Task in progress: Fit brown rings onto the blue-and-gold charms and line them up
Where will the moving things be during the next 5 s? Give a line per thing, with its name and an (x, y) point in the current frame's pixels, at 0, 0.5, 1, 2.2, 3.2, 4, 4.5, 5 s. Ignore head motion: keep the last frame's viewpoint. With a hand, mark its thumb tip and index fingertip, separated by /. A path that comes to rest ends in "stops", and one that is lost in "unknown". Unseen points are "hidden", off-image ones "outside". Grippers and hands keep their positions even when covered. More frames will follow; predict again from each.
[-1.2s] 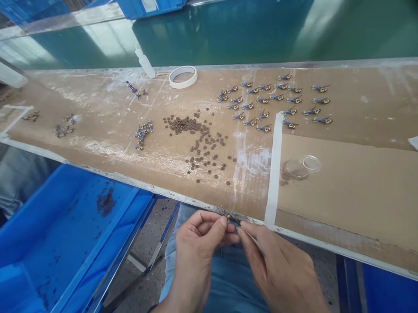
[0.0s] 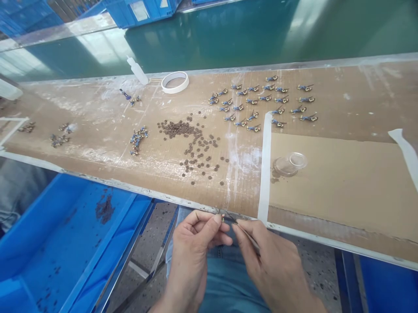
white-handled scalpel: (252, 240) (251, 244) (248, 241) (300, 224) (335, 171) (335, 171) (343, 174) (352, 174)
blue-and-gold charm: (223, 215) (223, 216) (222, 215) (264, 235) (315, 151) (312, 147) (284, 151) (185, 189)
left hand: (224, 213)/(220, 222) (224, 213)/(221, 222) (223, 213)/(221, 224) (274, 235)/(255, 222) (315, 150)/(309, 157) (316, 148)/(303, 155) (288, 154)/(272, 152) (192, 190)/(182, 188)
right hand: (241, 228)/(235, 233) (238, 228)/(235, 235) (240, 228)/(234, 236) (338, 231)/(311, 223) outside outside outside unknown

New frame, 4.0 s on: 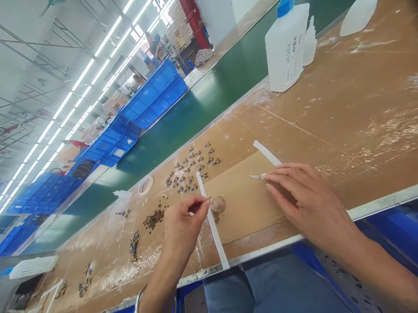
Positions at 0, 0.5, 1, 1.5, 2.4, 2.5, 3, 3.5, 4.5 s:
blue-and-gold charm: (209, 200) (192, 217) (165, 277) (167, 270) (173, 262) (173, 263) (174, 260) (177, 260) (169, 301)
left hand: (208, 202)/(210, 206) (190, 221)/(189, 220) (166, 276)/(165, 277) (166, 271)/(169, 272) (172, 265)/(173, 267) (173, 265)/(173, 267) (174, 261)/(175, 265) (175, 261)/(177, 268) (168, 310)/(166, 310)

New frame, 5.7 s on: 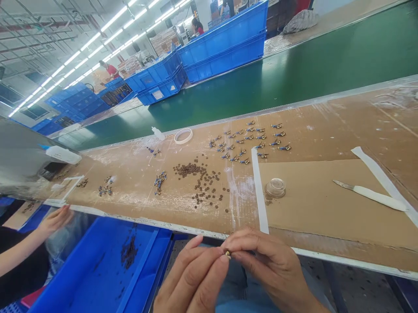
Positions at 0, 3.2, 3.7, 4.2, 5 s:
blue-and-gold charm: hidden hidden (156, 168) (207, 194) (265, 177)

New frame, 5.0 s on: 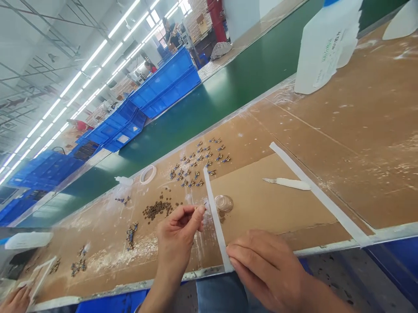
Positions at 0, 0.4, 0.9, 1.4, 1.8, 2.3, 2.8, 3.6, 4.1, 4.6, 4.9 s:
blue-and-gold charm: (204, 206) (217, 200) (222, 199) (166, 235) (155, 258) (164, 255) (166, 251) (166, 248) (168, 288) (167, 296) (162, 248)
left hand: (204, 208)/(204, 214) (215, 200)/(216, 206) (221, 200)/(220, 206) (168, 233)/(166, 240) (156, 257)/(158, 266) (162, 253)/(164, 262) (164, 251)/(165, 259) (167, 249)/(167, 259) (166, 294)/(168, 298) (169, 300)/(170, 305) (162, 244)/(165, 248)
right hand: (237, 257)/(227, 254) (242, 258)/(231, 255) (241, 257)/(233, 253) (242, 261)/(232, 258) (194, 287)/(185, 290) (183, 284)/(177, 286) (185, 284)/(182, 288) (184, 285)/(179, 289) (176, 288)/(169, 290) (175, 300)/(167, 303) (189, 277)/(179, 272)

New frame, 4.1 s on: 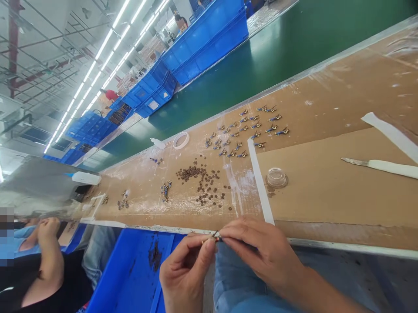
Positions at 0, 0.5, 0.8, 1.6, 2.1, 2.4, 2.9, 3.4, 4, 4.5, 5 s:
blue-and-gold charm: (216, 236) (219, 242) (207, 202) hidden hidden hidden hidden hidden hidden hidden hidden
blue-and-gold charm: hidden hidden hidden hidden hidden hidden (169, 201) (235, 180) (262, 168) (284, 165) (251, 170)
left hand: (214, 239)/(213, 243) (221, 246)/(218, 249) (208, 198)/(209, 203) (179, 142)/(178, 145) (164, 205)/(167, 203) (167, 206)/(171, 205) (171, 202)/(175, 199) (234, 184)/(230, 180) (260, 172)/(256, 170) (283, 164)/(280, 169) (247, 172)/(245, 172)
right hand: (227, 238)/(218, 238) (231, 247)/(221, 247) (247, 232)/(235, 225) (253, 223)/(241, 216) unknown

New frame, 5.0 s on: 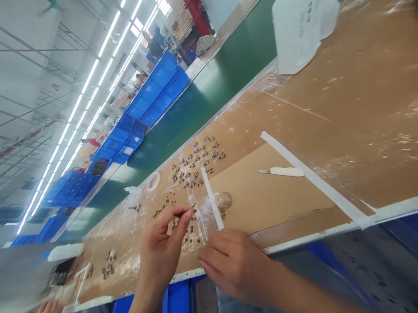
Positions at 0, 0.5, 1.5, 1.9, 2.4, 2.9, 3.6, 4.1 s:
blue-and-gold charm: (194, 209) (164, 255) (169, 253) (168, 254) (173, 259) (175, 260) (180, 252) (181, 250)
left hand: (190, 213)/(190, 212) (163, 257)/(164, 256) (167, 256)/(169, 255) (166, 256)/(168, 255) (170, 262)/(174, 260) (173, 262)/(176, 262) (177, 256)/(180, 256) (178, 252)/(182, 255)
right hand: (202, 260)/(204, 266) (197, 267)/(191, 271) (181, 258)/(177, 258) (180, 257)/(175, 254) (187, 266)/(185, 269) (188, 272)/(184, 273) (193, 271)/(189, 273) (193, 272)/(192, 274)

